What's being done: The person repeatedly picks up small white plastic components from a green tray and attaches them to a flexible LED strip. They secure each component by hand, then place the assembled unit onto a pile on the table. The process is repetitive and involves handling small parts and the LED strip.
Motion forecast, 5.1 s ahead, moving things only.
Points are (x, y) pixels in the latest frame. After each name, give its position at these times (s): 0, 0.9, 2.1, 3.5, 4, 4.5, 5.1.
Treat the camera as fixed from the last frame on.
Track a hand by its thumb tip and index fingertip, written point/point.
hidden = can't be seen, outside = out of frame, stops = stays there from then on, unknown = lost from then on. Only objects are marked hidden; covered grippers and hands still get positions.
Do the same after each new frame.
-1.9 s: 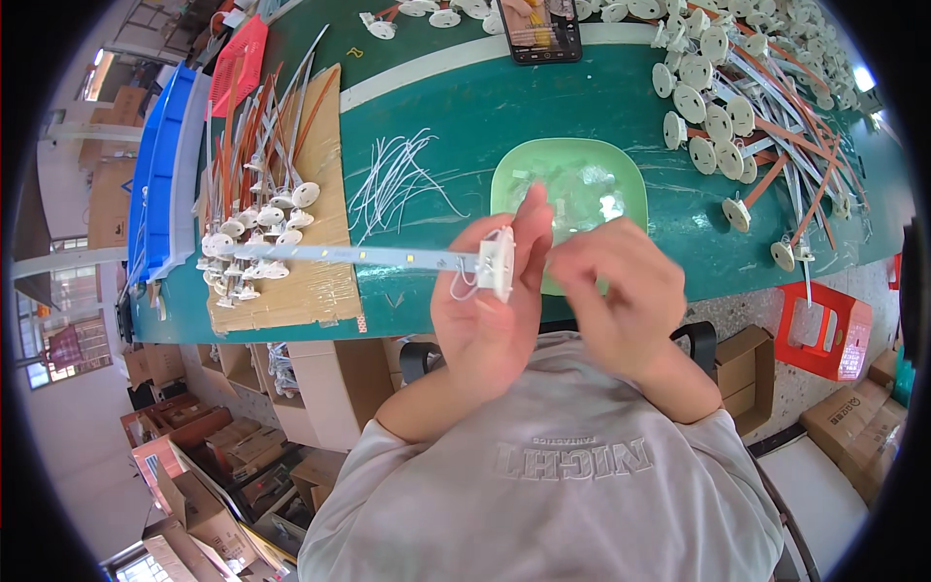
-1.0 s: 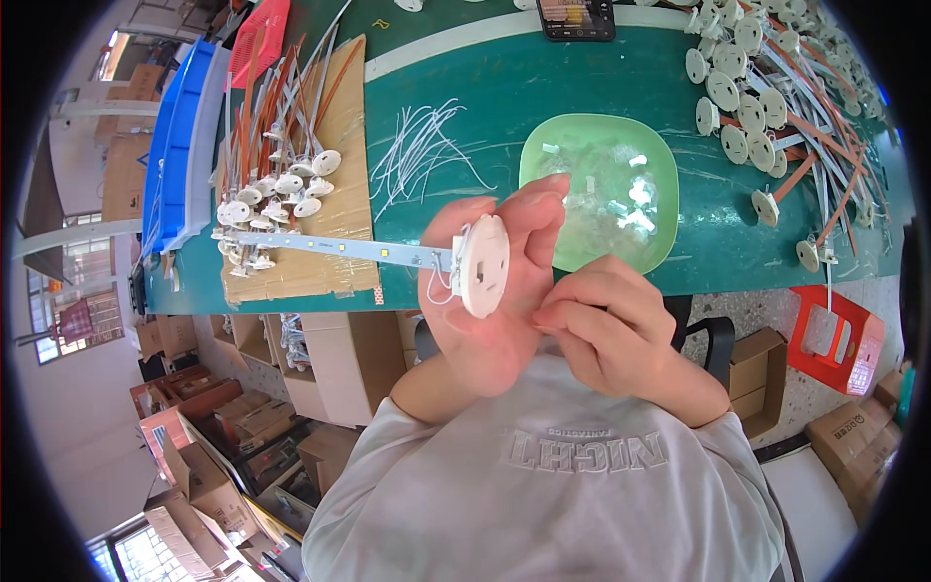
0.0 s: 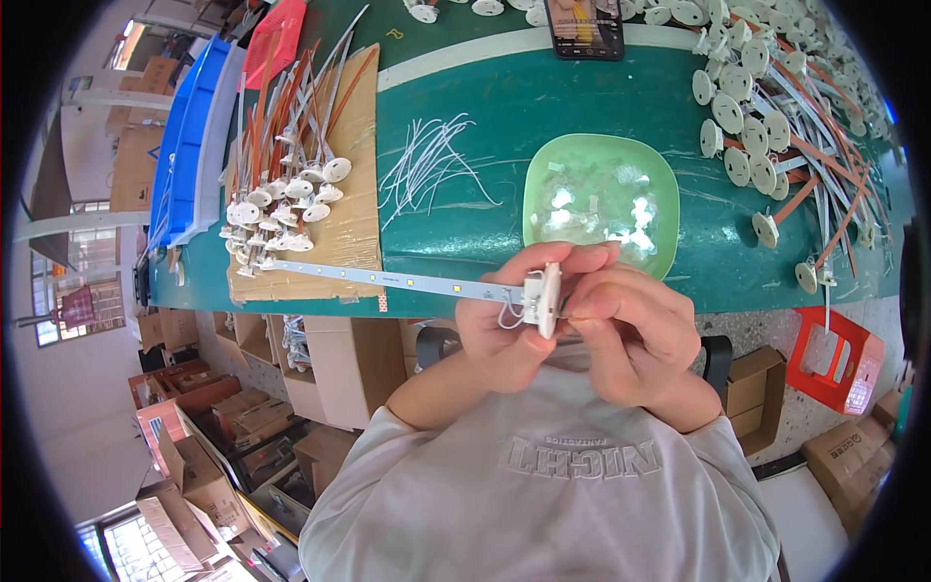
LED strip with round white base: (412, 282) (412, 290) (354, 271) (231, 165) (196, 242) (198, 241) hidden
LED strip with round white base: hidden hidden hidden (806, 148) (773, 214) (789, 224) (803, 233)
left hand: (539, 347)/(554, 231) (570, 366)/(595, 260) (570, 311)/(565, 252) (274, 194)/(238, 193) (636, 394)/(670, 350) (282, 164)/(265, 167) (289, 167)/(290, 160)
right hand: (568, 315)/(575, 307) (581, 322)/(590, 322) (632, 305)/(637, 282) (815, 153)/(814, 134) (717, 283)/(737, 289) (747, 261)/(762, 271) (763, 269)/(781, 276)

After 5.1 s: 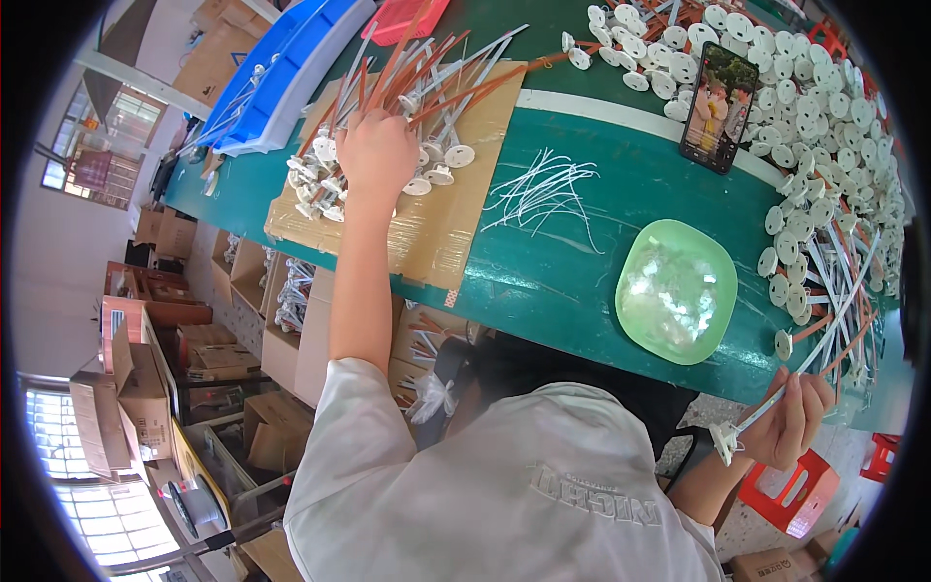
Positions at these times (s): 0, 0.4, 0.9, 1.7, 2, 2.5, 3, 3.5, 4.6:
LED strip with round white base: (818, 346) (810, 336) (704, 238) (625, 177) (628, 180) (512, 230) (560, 195) (617, 189) (604, 194)
left hand: (399, 131)/(401, 126) (470, 147)/(465, 134) (646, 394)/(669, 347) (608, 334)/(640, 317) (610, 331)/(635, 300) (614, 330)/(630, 280) (623, 274)/(655, 238) (633, 227)/(701, 223) (610, 225)/(687, 220)
right hand: (781, 367)/(795, 373) (746, 366)/(767, 371) (716, 357)/(734, 354) (642, 356)/(651, 337) (646, 349)/(656, 326) (662, 315)/(660, 299) (678, 303)/(676, 297) (674, 297)/(671, 295) (660, 305)/(667, 288)

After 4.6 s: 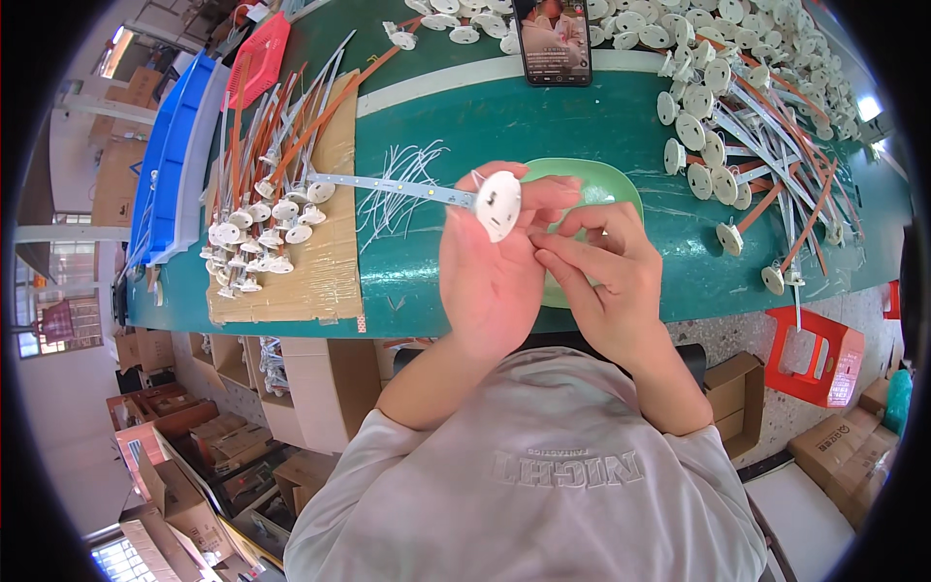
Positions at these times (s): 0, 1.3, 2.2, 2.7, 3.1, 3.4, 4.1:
LED strip with round white base: (400, 188) (462, 172) (437, 185) (397, 230) (392, 233) (348, 274) (405, 245)
left hand: (422, 214)/(515, 164) (516, 231)/(592, 228) (485, 250)/(577, 215) (363, 367)/(509, 271) (345, 362)/(481, 282) (399, 393)/(497, 277) (479, 304)/(545, 239)
right hand: (548, 258)/(543, 240) (587, 305)/(564, 275) (576, 301)/(571, 283) (550, 327)/(563, 315) (547, 332)/(558, 321) (581, 317)/(589, 312) (554, 297)/(559, 290)

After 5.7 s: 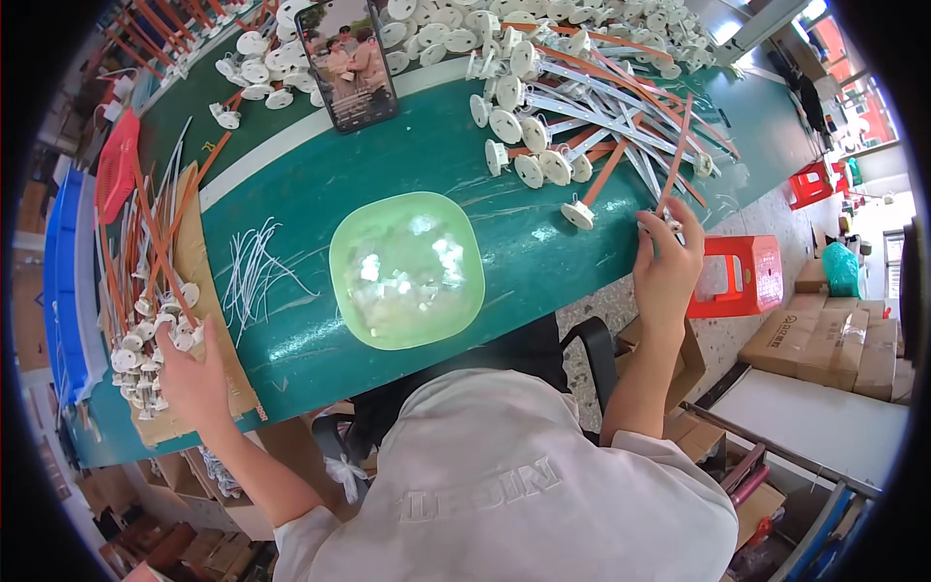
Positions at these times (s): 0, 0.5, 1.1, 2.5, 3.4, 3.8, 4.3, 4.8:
LED strip with round white base: (164, 265) (202, 236) stops
LED strip with round white base: (675, 163) (616, 241) (212, 262) (150, 309) (160, 283) (170, 279) (161, 312) (172, 314)
left hand: (197, 325)/(171, 328) (359, 369)/(352, 347) (358, 378)/(373, 321) (286, 351)/(327, 281) (308, 301)/(360, 232) (291, 311)/(362, 241) (243, 400)/(310, 296) (239, 435)/(313, 335)
right hand: (649, 234)/(647, 211) (587, 282)/(609, 297) (384, 372)/(370, 353) (410, 281)/(404, 275) (399, 307)/(375, 289) (394, 319)/(373, 304) (388, 332)/(387, 319) (401, 341)/(396, 336)

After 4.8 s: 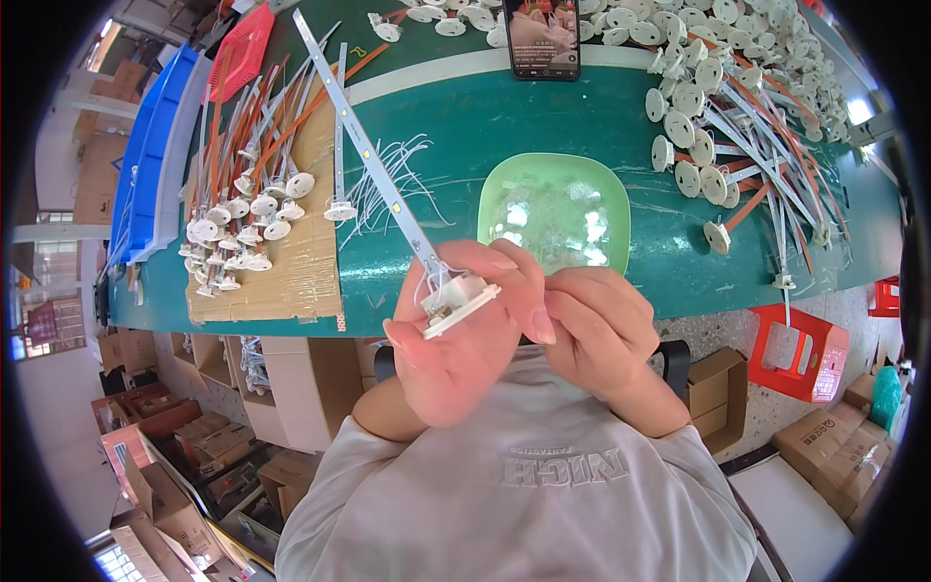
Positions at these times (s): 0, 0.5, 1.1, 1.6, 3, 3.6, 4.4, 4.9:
LED strip with round white base: (339, 134) (339, 134) (339, 134) (339, 134) (339, 134) (339, 134) (357, 116) (201, 139)
LED strip with round white base: (371, 163) (367, 198) (375, 186) (397, 159) (286, 164) (408, 144) (400, 147) (208, 133)
LED strip with round white base: hidden hidden hidden hidden hidden hidden (812, 235) (813, 257)
left hand: (352, 340)/(492, 255) (459, 292)/(505, 199) (494, 297)/(537, 215) (507, 263)/(550, 206) (297, 236)/(276, 237) (349, 205)/(343, 183) (342, 205)/(337, 179) (219, 169)/(214, 165)
right hand: (536, 295)/(544, 287) (544, 285)/(555, 275) (537, 271)/(544, 267) (534, 260)/(539, 250) (647, 222)/(652, 206) (745, 145)/(749, 125) (833, 226)/(844, 228) (810, 231)/(821, 226)

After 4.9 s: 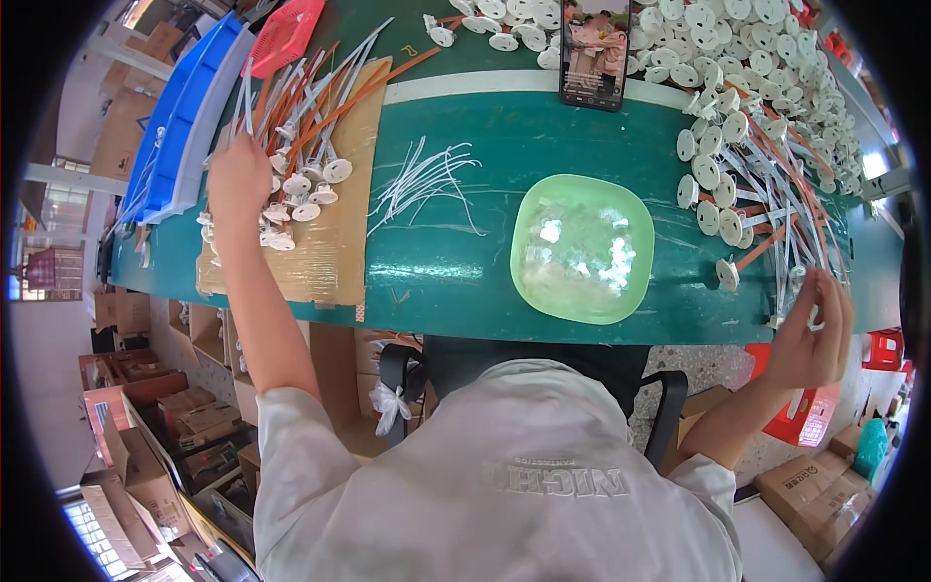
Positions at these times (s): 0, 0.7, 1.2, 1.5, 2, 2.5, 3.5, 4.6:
LED strip with round white base: (815, 298) (727, 251) (883, 347) (666, 303) (531, 168) (495, 169) (402, 201) (433, 149)
left hand: (255, 142)/(249, 137) (283, 102)/(265, 97) (501, 299)/(507, 284) (599, 386)/(634, 339) (531, 325)/(563, 273) (528, 333)/(545, 272) (504, 306)/(509, 244) (541, 228)/(545, 172)
right hand: (814, 275)/(824, 271) (764, 273)/(772, 260) (888, 343)/(885, 334) (692, 274)/(690, 255) (554, 329)/(553, 313) (566, 333)/(560, 311) (579, 291)/(579, 278) (604, 236)/(597, 237)

